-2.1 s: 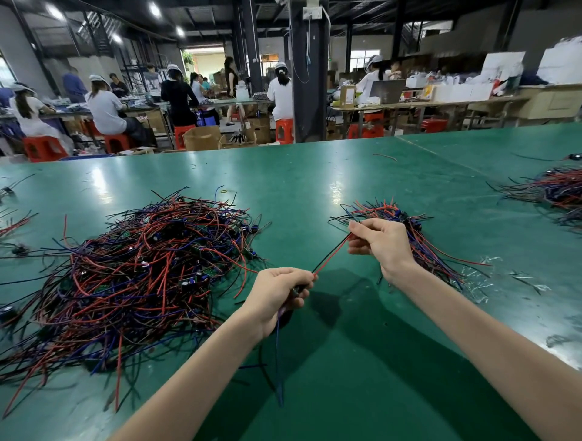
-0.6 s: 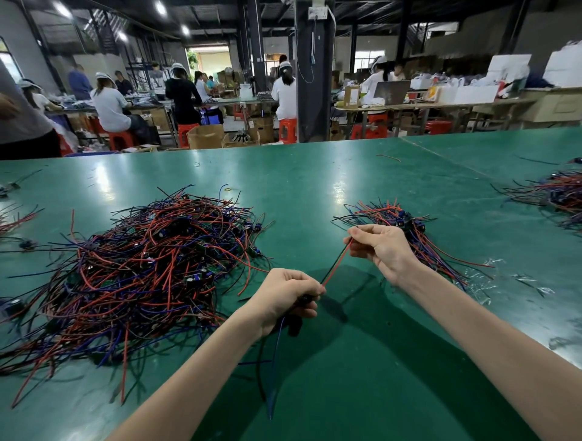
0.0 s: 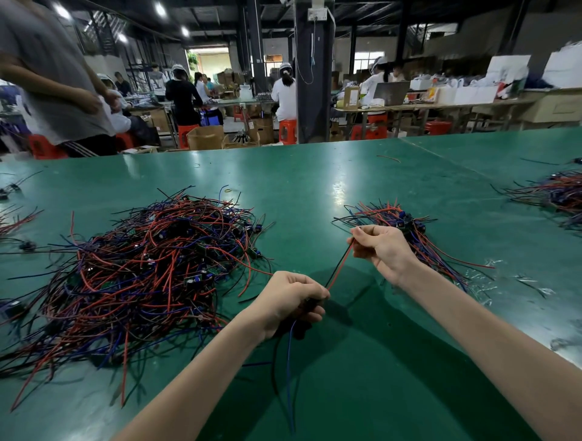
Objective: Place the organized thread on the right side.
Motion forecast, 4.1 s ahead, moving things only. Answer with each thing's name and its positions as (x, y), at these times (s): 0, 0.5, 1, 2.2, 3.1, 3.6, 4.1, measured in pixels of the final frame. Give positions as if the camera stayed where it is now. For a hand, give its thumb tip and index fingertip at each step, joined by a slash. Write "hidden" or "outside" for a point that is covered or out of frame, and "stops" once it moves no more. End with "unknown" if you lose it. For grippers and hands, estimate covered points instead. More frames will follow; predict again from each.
small module with red, black and blue wires: (309, 304) (309, 303) (310, 303) (295, 270) (272, 250) (282, 251) (289, 264)
left hand: (325, 296)/(327, 300) (327, 293)/(327, 298) (328, 294)/(326, 299) (300, 258)/(305, 258) (273, 237)/(274, 237) (279, 236)/(279, 237) (294, 250)/(294, 251)
right hand: (351, 231)/(352, 233) (352, 228)/(353, 232) (348, 226)/(357, 232) (314, 246)/(314, 262) (292, 281)/(292, 296) (311, 255)/(307, 275) (295, 276)/(305, 291)

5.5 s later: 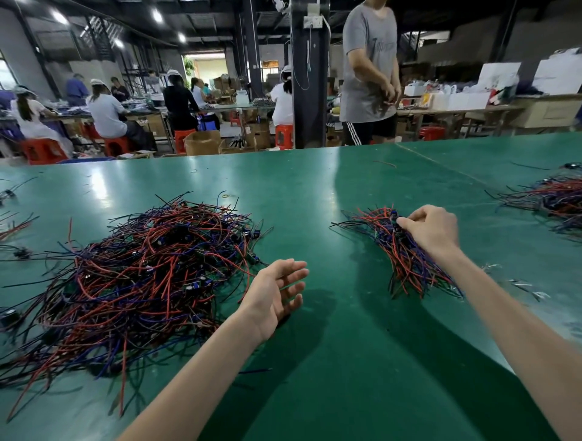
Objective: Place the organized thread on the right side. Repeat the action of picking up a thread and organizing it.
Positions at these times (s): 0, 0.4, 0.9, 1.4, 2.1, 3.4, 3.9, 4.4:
small module with red and black wires: hidden hidden hidden (184, 186) (313, 271) (313, 267) (288, 244) (268, 225)
left hand: (294, 263)/(307, 264) (305, 256)/(306, 260) (160, 235)/(158, 229) (175, 184)/(167, 186) (308, 273)/(301, 274) (310, 279)/(316, 265) (276, 254)/(280, 246) (237, 224)/(237, 214)
right hand: (398, 217)/(407, 223) (339, 235)/(350, 246) (325, 259)/(343, 278) (326, 257)/(340, 277) (310, 262)/(303, 265) (321, 265)/(318, 257) (321, 268)/(328, 264) (326, 251)/(343, 269)

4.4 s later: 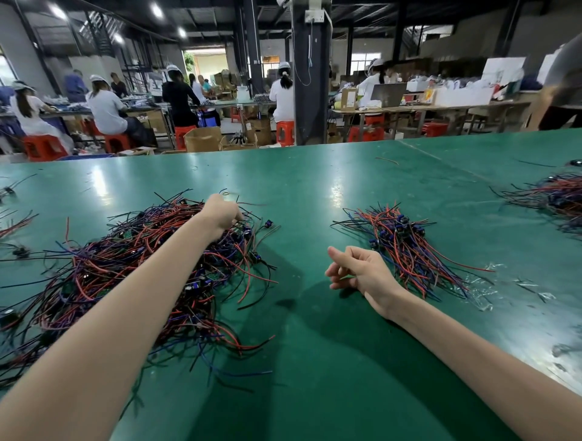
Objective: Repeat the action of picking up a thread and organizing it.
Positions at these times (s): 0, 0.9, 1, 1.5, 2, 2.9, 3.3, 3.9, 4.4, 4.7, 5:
small module with red and black wires: hidden (176, 160) (191, 138) (324, 227) (325, 266) (310, 279) (313, 283) (313, 281) (309, 280) (307, 279) (313, 267)
left hand: (238, 224)/(237, 213) (152, 169)/(144, 169) (165, 156)/(168, 156) (299, 249)/(306, 250) (316, 276)/(316, 276) (306, 288)/(305, 291) (306, 290)/(308, 293) (303, 287)/(307, 290) (301, 285)/(304, 288) (299, 284)/(303, 288) (307, 276)/(311, 278)
right hand: (328, 251)/(345, 269) (336, 261)/(321, 266) (336, 261)/(321, 265) (328, 249)/(326, 231) (324, 251)/(325, 257) (365, 225)/(361, 233) (372, 229)/(364, 238) (371, 229)/(368, 236) (372, 227)/(372, 229) (395, 220)/(395, 224) (347, 231)/(343, 244)

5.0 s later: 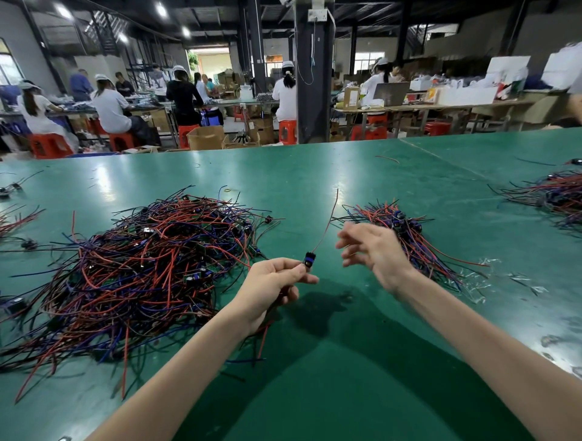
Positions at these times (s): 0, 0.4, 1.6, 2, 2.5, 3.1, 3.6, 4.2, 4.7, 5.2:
small module with red and black wires: (309, 260) (310, 265) (317, 259) (326, 247) (335, 243) (349, 235) (348, 236) (346, 227) (352, 234) (406, 215)
left hand: (304, 268)/(307, 271) (313, 275)/(315, 274) (307, 279)/(305, 285) (307, 279)/(306, 281) (313, 279)/(295, 288) (301, 280)/(286, 292) (337, 311)/(332, 311) (295, 280)/(291, 286) (344, 303)/(333, 308) (306, 259)/(319, 255)
right hand: (343, 225)/(339, 237) (306, 261)/(303, 269) (305, 274)/(311, 262) (313, 260)/(318, 249) (322, 256)/(329, 245) (336, 245)/(345, 236) (336, 249)/(341, 237) (337, 241)/(342, 231) (341, 247)/(350, 233) (403, 225)/(407, 217)

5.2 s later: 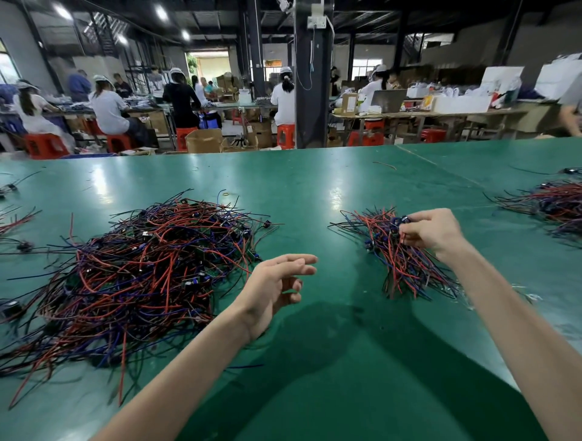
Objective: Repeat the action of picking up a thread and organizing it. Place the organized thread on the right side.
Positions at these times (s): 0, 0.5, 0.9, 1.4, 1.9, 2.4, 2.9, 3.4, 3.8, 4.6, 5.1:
small module with red and black wires: hidden hidden hidden hidden (131, 216) (140, 190) (186, 188) (313, 230) (301, 253) (292, 259) (279, 246)
left hand: (305, 264)/(318, 261) (308, 272)/(321, 267) (234, 227)/(244, 222) (141, 242)/(152, 238) (141, 200)/(141, 189) (131, 199)/(99, 161) (160, 188)/(139, 154) (255, 215)/(251, 196) (256, 229)/(245, 210) (290, 253)/(291, 252) (274, 239)/(275, 242)
right hand: (400, 232)/(405, 223) (401, 226)/(407, 220) (395, 222)/(403, 214) (338, 260)/(335, 249) (336, 262)/(332, 253) (334, 263)/(328, 256) (331, 255)/(324, 249) (322, 231)/(292, 241) (306, 262)/(296, 258) (295, 279)/(295, 280) (293, 285)/(290, 287)

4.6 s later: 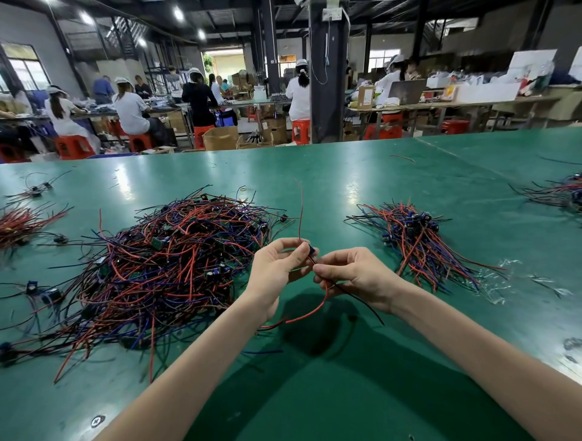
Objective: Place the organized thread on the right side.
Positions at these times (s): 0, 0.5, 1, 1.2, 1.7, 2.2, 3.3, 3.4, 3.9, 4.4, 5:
small module with red and black wires: (309, 251) (296, 239) (269, 228) (271, 228) (273, 238) (266, 231) (276, 225) (262, 223) (275, 241) (269, 236) (313, 254)
left hand: (307, 245)/(308, 245) (291, 232)/(292, 234) (263, 222)/(264, 224) (265, 223)/(265, 223) (272, 235)/(271, 232) (259, 224)/(262, 226) (262, 214)/(264, 213) (253, 214)/(256, 213) (271, 236)/(272, 235) (262, 224)/(265, 226) (312, 250)/(312, 250)
right hand: (312, 271)/(312, 272) (310, 277)/(307, 279) (298, 288)/(294, 292) (298, 292)/(302, 299) (299, 285)/(286, 281) (301, 295)/(301, 303) (316, 271)/(314, 280) (307, 278)/(303, 285) (299, 291)/(291, 293) (324, 280)/(321, 286) (317, 279)/(314, 283)

